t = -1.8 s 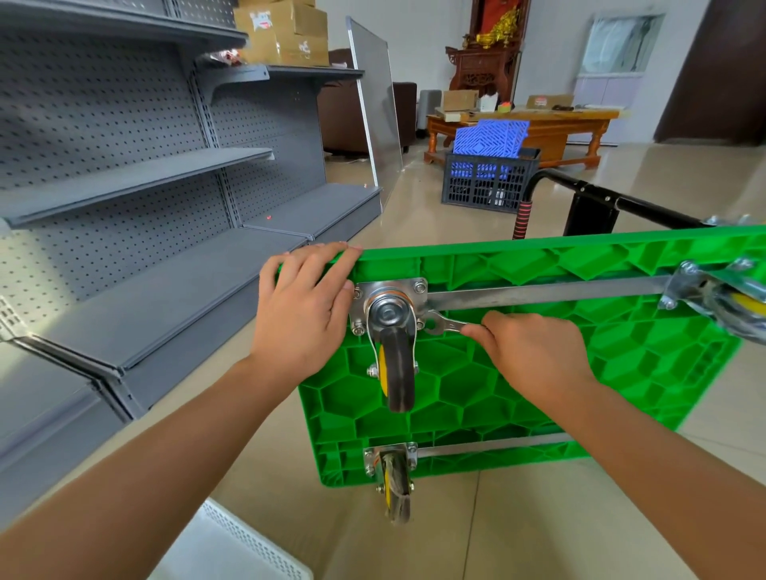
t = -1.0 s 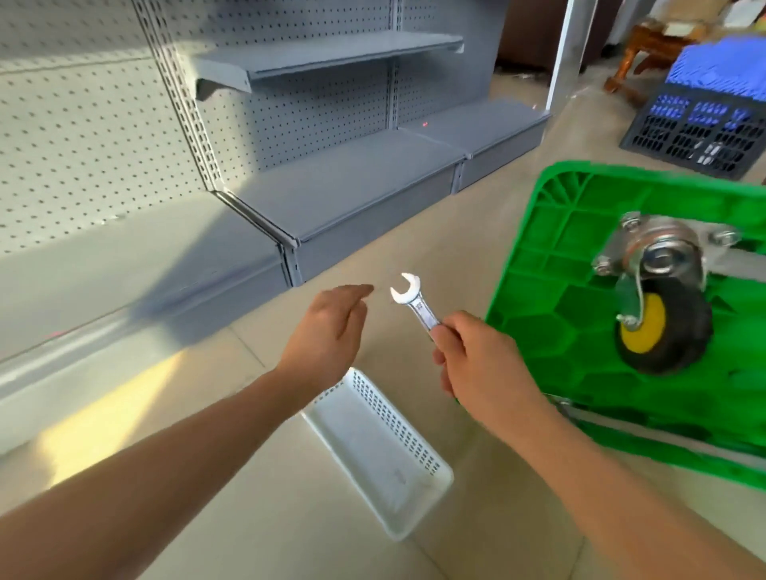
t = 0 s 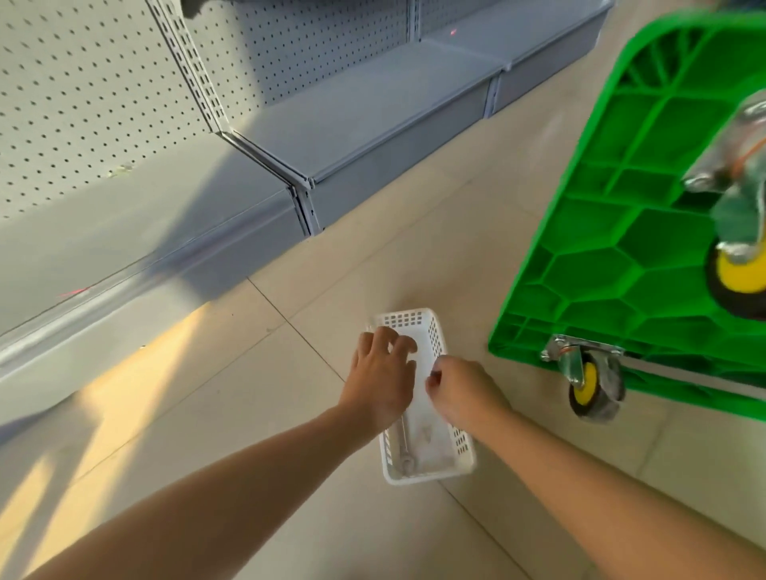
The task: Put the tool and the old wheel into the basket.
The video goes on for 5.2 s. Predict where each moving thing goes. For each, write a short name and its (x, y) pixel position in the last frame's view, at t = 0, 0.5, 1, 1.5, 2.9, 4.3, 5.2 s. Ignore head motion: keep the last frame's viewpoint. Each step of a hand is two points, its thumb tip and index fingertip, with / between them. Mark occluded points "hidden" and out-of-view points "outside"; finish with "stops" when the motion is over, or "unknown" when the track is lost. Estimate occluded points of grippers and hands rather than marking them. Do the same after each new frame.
small steel nuts: hidden hidden outside outside (684, 525) (409, 436) hidden
small steel nuts: hidden hidden outside outside (759, 542) (429, 433) hidden
left hand: (409, 357)/(411, 340) (641, 498)/(640, 486) outside/(733, 578) outside/(725, 578) (683, 527)/(665, 513) (414, 439)/(413, 433) (572, 474)/(552, 460)
right hand: (432, 376)/(436, 389) (717, 552)/(713, 559) outside outside (765, 555)/(747, 533) (431, 434)/(431, 431) (668, 480)/(673, 489)

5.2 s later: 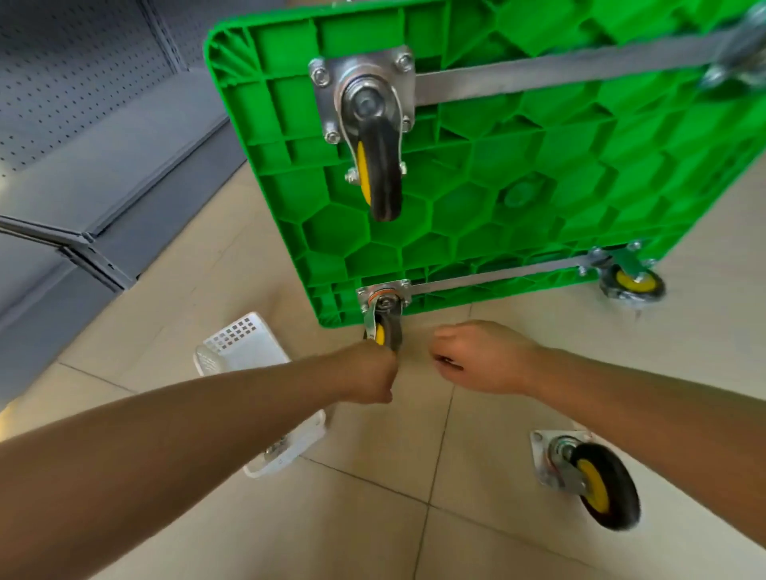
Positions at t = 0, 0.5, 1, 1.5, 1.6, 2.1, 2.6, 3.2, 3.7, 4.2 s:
loose black and yellow caster wheel: (589, 478) (589, 478) (588, 478) (539, 405) (517, 401) (331, 373) (243, 380) (264, 405) (266, 394) (266, 394)
left hand: (386, 392)/(373, 389) (532, 448)/(528, 433) (528, 441)/(531, 433) (481, 381)/(483, 362) (456, 378)/(470, 370) (287, 337)/(292, 339) (203, 347)/(215, 346) (222, 349)/(239, 355) (253, 346)/(263, 354) (255, 345)/(262, 349)
right hand: (435, 360)/(442, 364) (545, 434)/(589, 458) (572, 476)/(580, 466) (527, 415)/(527, 373) (505, 409)/(503, 369) (307, 377)/(326, 349) (229, 385)/(250, 372) (249, 381)/(262, 373) (275, 348)/(294, 356) (309, 346)/(329, 358)

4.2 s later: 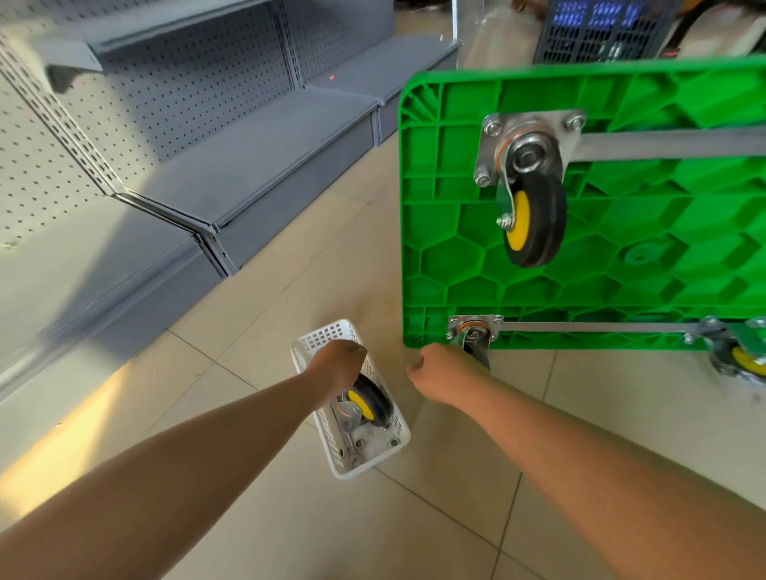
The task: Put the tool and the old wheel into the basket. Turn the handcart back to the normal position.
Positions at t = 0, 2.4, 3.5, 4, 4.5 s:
green platform handcart: (622, 239) outside (739, 176) (739, 176) (698, 174)
left hand: (357, 354)/(359, 357) outside outside outside outside
right hand: (414, 367)/(429, 382) outside outside outside outside

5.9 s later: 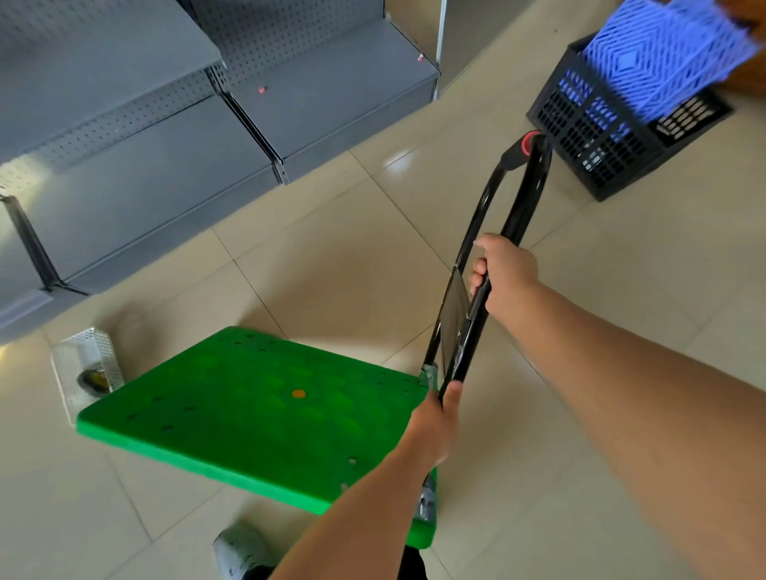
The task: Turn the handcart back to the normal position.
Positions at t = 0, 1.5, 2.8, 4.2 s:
green platform handcart: (287, 401) (237, 443) (216, 426) (142, 220)
left hand: (455, 381)/(447, 403) outside (492, 513)/(464, 483) (310, 99)/(296, 105)
right hand: (473, 246)/(480, 255) (411, 493)/(431, 496) (423, 370)/(438, 374) (237, 75)/(248, 75)

